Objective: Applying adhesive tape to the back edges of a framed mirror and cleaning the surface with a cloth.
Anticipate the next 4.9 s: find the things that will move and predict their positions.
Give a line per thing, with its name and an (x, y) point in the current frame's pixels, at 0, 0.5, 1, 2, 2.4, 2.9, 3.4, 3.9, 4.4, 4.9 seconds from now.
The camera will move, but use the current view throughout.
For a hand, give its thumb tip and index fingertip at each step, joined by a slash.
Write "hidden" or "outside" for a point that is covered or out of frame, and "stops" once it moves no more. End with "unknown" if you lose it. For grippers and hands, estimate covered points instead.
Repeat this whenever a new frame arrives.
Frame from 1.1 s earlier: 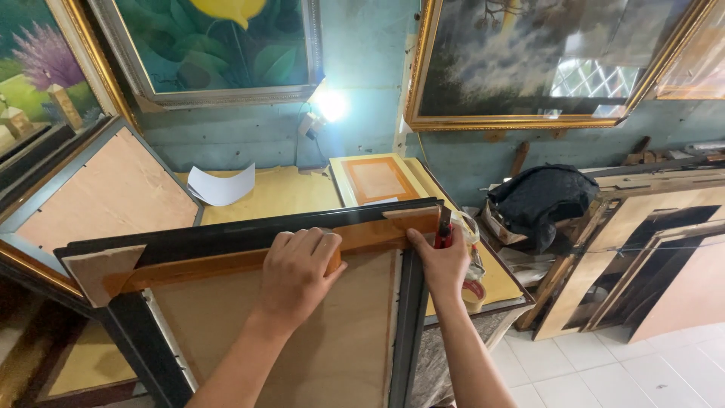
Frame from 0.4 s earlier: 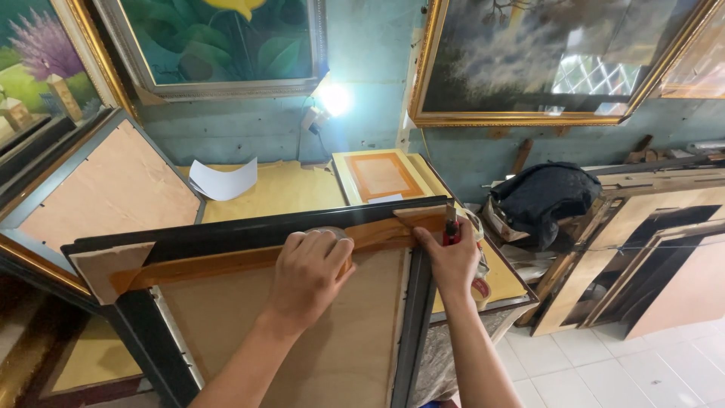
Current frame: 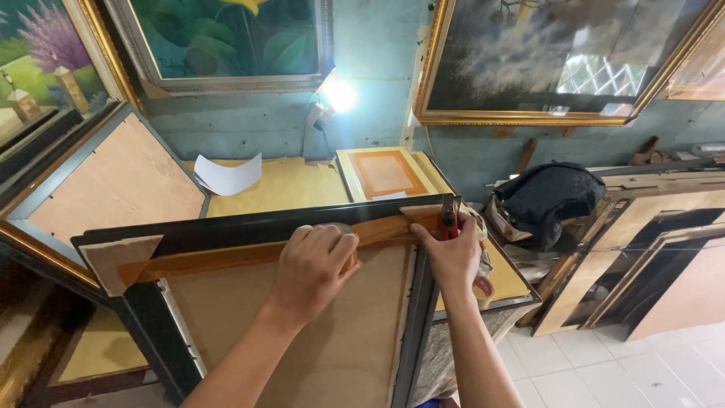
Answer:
brown adhesive tape roll: (338, 246) (230, 261) outside outside outside outside outside outside outside outside
red and black utility knife: (451, 221) (455, 226) (321, 225) (159, 235) (165, 234) (169, 224) (160, 227) (141, 234) (113, 235) (102, 203)
left hand: (357, 252)/(354, 245) (236, 271)/(240, 252) (31, 301)/outside (24, 279)/(1, 270) (23, 272)/outside (18, 296)/outside (14, 290)/outside (21, 269)/outside (21, 263)/(2, 262) (23, 260)/(5, 257)
right hand: (411, 227)/(453, 218) (417, 230)/(457, 219) (293, 220)/(302, 208) (160, 258)/(159, 219) (166, 260)/(163, 221) (165, 260)/(171, 221) (152, 255)/(167, 223) (138, 262)/(150, 227) (107, 256)/(130, 228) (84, 223)/(118, 218)

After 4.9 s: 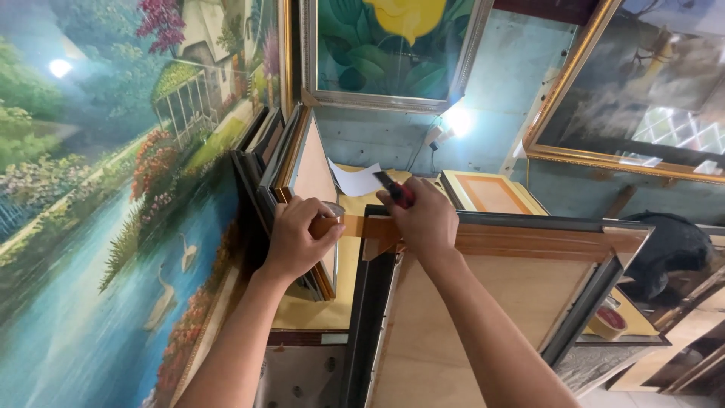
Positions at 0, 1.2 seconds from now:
red and black utility knife: (395, 190) (365, 266)
left hand: (342, 225)/(332, 220) (335, 231)/(318, 235)
right hand: (380, 204)/(401, 204) (356, 283)/(364, 281)

